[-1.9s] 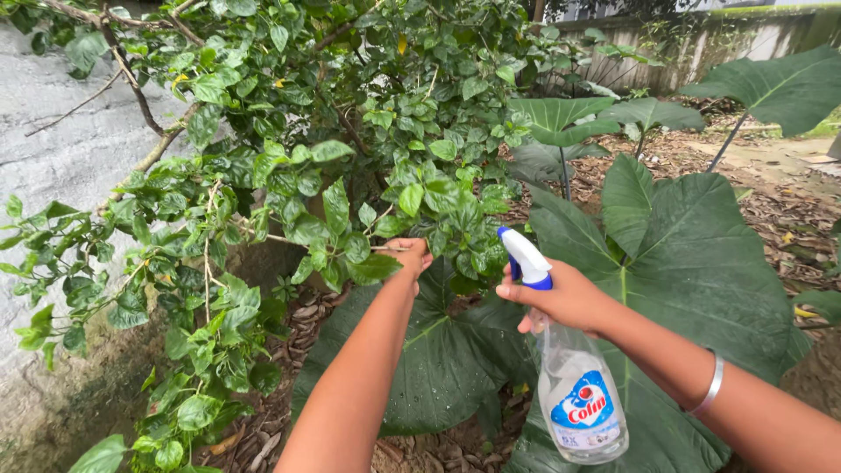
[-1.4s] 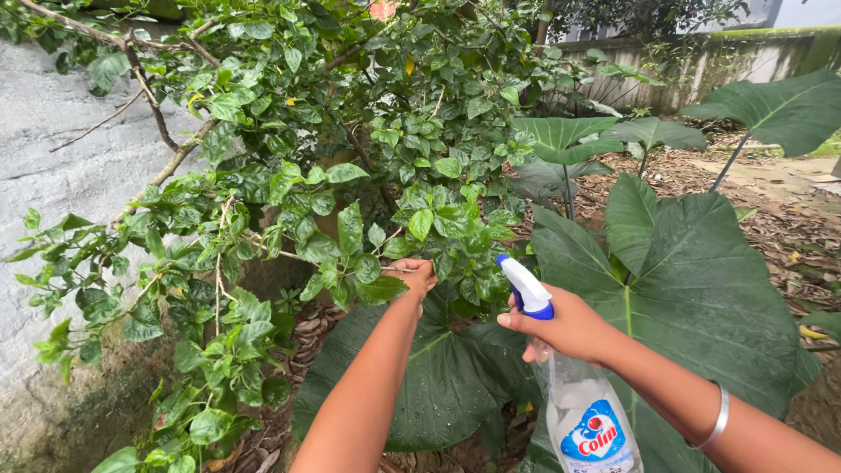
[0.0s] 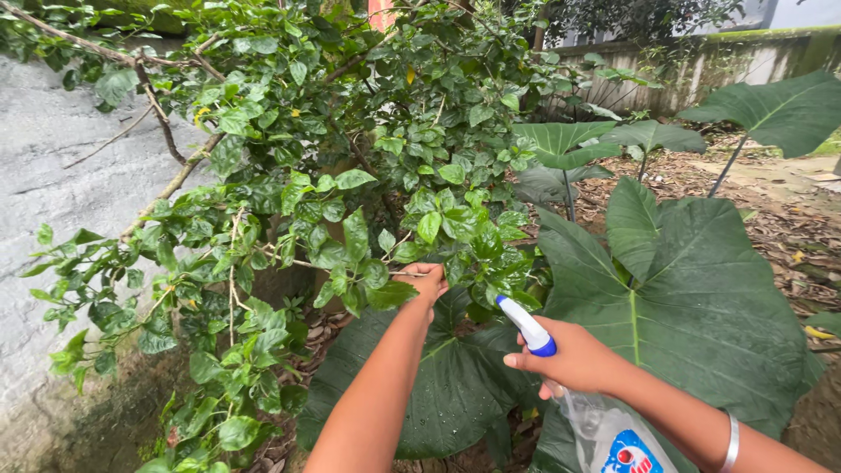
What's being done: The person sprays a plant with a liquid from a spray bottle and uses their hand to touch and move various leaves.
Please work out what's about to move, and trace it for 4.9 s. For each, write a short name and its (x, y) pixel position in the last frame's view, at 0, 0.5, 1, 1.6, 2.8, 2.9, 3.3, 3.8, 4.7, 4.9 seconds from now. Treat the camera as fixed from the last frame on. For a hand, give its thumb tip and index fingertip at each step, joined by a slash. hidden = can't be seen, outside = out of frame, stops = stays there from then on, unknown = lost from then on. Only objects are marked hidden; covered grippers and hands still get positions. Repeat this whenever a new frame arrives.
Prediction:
clear Colin spray bottle: (586, 407) (585, 415) (564, 393) (565, 375) (531, 453) (524, 463) outside outside (530, 472) outside
leafy shrub branch: (478, 252) (482, 254) (490, 250) (483, 255) (427, 376) (421, 395) (372, 437) outside (362, 462) (346, 469)
left hand: (441, 264)/(439, 270) (441, 261)/(438, 266) (449, 264)/(446, 268) (447, 270)/(446, 274) (402, 340)/(392, 354) (378, 344)/(382, 353) (328, 396)/(317, 388) (316, 428)/(302, 436) (302, 431)/(281, 419) (292, 437)/(275, 437)
right hand: (510, 361)/(520, 346) (507, 375)/(521, 347) (492, 350)/(499, 332) (496, 331)/(505, 318) (478, 437)/(471, 394) (471, 448)/(462, 399) (455, 464)/(442, 423) outside/(442, 440) (471, 470)/(449, 434) outside/(446, 446)

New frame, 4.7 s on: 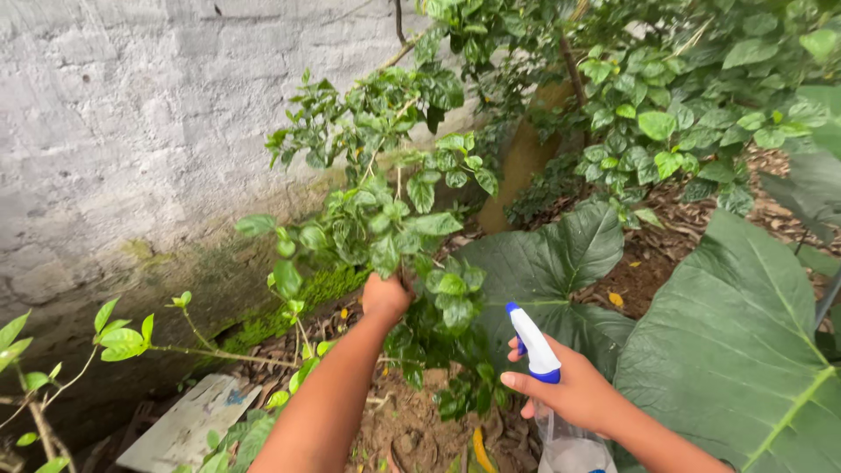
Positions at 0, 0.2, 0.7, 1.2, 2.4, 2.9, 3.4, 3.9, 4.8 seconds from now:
clear Colin spray bottle: (562, 420) (560, 432) (548, 432) (526, 403) (530, 391) (538, 371) (544, 368) (545, 369) (550, 379)
leafy shrub branch: (442, 334) (429, 331) (433, 338) (438, 336) (444, 332) (440, 324) (446, 326) (461, 317) (464, 312)
left hand: (411, 285)/(402, 269) (403, 285)/(393, 279) (406, 289)/(396, 289) (415, 289)/(406, 289) (412, 293)/(404, 286) (405, 290)/(396, 290) (412, 299)/(407, 295) (425, 292)/(419, 285) (433, 286)/(420, 276)
right hand: (511, 380)/(511, 348) (506, 394)/(503, 355) (498, 400)/(497, 368) (490, 412)/(494, 387) (494, 404)/(499, 372) (507, 389)/(505, 349) (511, 388)/(513, 362) (508, 388)/(514, 365) (510, 385)/(512, 354)

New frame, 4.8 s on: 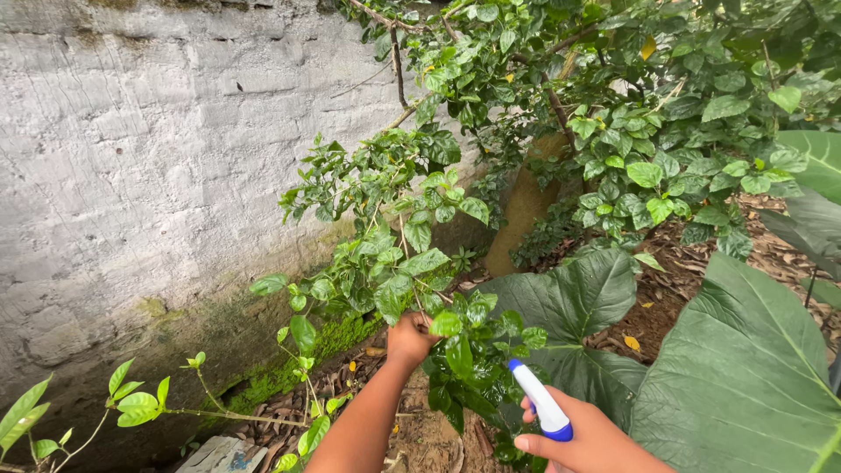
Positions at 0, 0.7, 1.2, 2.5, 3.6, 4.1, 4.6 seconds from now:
clear Colin spray bottle: (560, 435) (565, 433) (564, 440) (595, 459) (617, 454) (605, 452) (575, 436)
leafy shrub branch: (473, 364) (468, 371) (467, 371) (464, 378) (471, 382) (458, 383) (462, 388)
right hand: (519, 443)/(521, 408) (521, 428)/(524, 400) (524, 436)/(519, 398) (532, 408)/(528, 375) (539, 396)/(545, 382) (535, 397)/(534, 367) (522, 377)/(522, 350)

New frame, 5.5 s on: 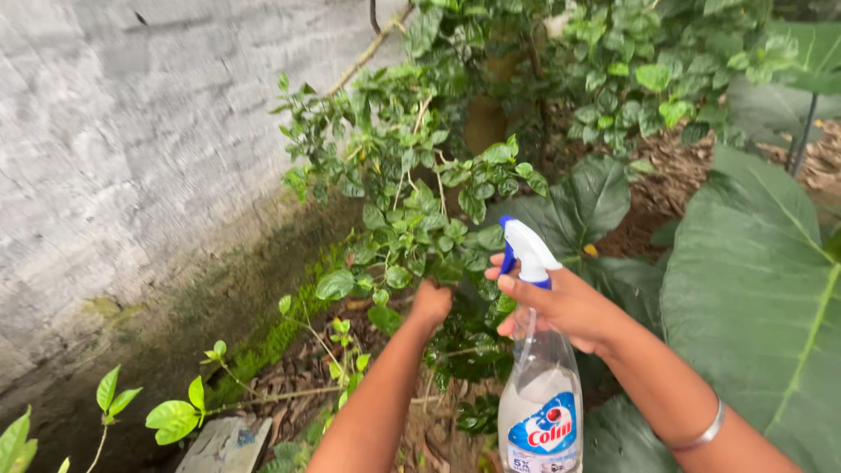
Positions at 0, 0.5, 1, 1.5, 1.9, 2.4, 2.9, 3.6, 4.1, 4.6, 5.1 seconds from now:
clear Colin spray bottle: (540, 352) (564, 399) (580, 392) (589, 376) (561, 375) (558, 410) (560, 424) (566, 418) (568, 412) (591, 407) (601, 393)
leafy shrub branch: (470, 336) (486, 345) (488, 342) (496, 341) (503, 343) (503, 350) (502, 358) (504, 355) (505, 351) (512, 349) (510, 345)
left hand: (451, 287)/(451, 279) (457, 282)/(460, 278) (461, 286)/(463, 286) (458, 297)/(454, 298) (479, 295)/(471, 301) (472, 295)/(469, 289) (471, 298)/(469, 297) (475, 302)/(473, 303) (476, 301)/(474, 300) (473, 302)/(468, 293) (467, 300)/(461, 290)
right hand: (505, 281)/(495, 266) (545, 296)/(510, 318) (579, 353)/(534, 315) (614, 321)/(555, 312) (566, 335)/(527, 320) (541, 361)/(521, 336) (538, 372)/(519, 345) (544, 372)/(525, 341) (547, 371)/(527, 340) (571, 355)/(552, 325) (574, 347)/(561, 315)

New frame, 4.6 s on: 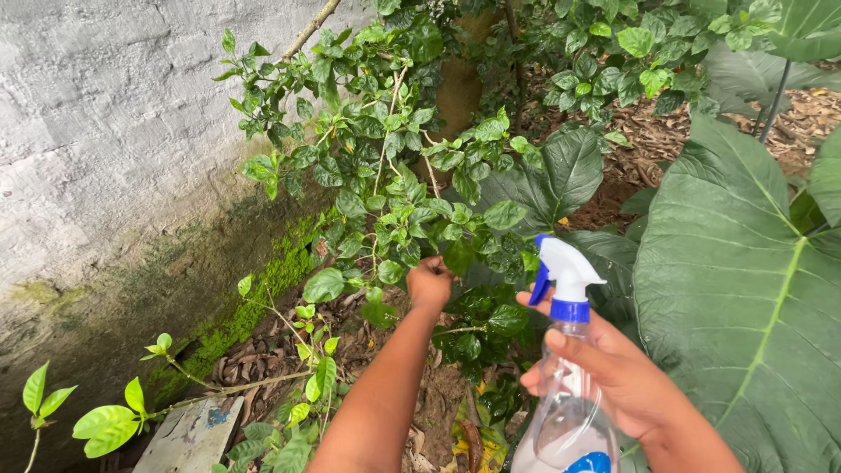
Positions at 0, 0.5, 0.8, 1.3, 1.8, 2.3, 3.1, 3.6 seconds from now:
clear Colin spray bottle: (569, 384) (580, 370) (596, 362) (598, 355) (605, 354) (592, 361) (590, 346) (583, 316)
right hand: (550, 333)/(530, 300) (554, 325)/(540, 289) (567, 317)/(550, 292) (562, 323)/(551, 265) (556, 318)/(536, 264) (523, 323)/(514, 294) (521, 311)/(510, 275) (510, 271)/(502, 251)

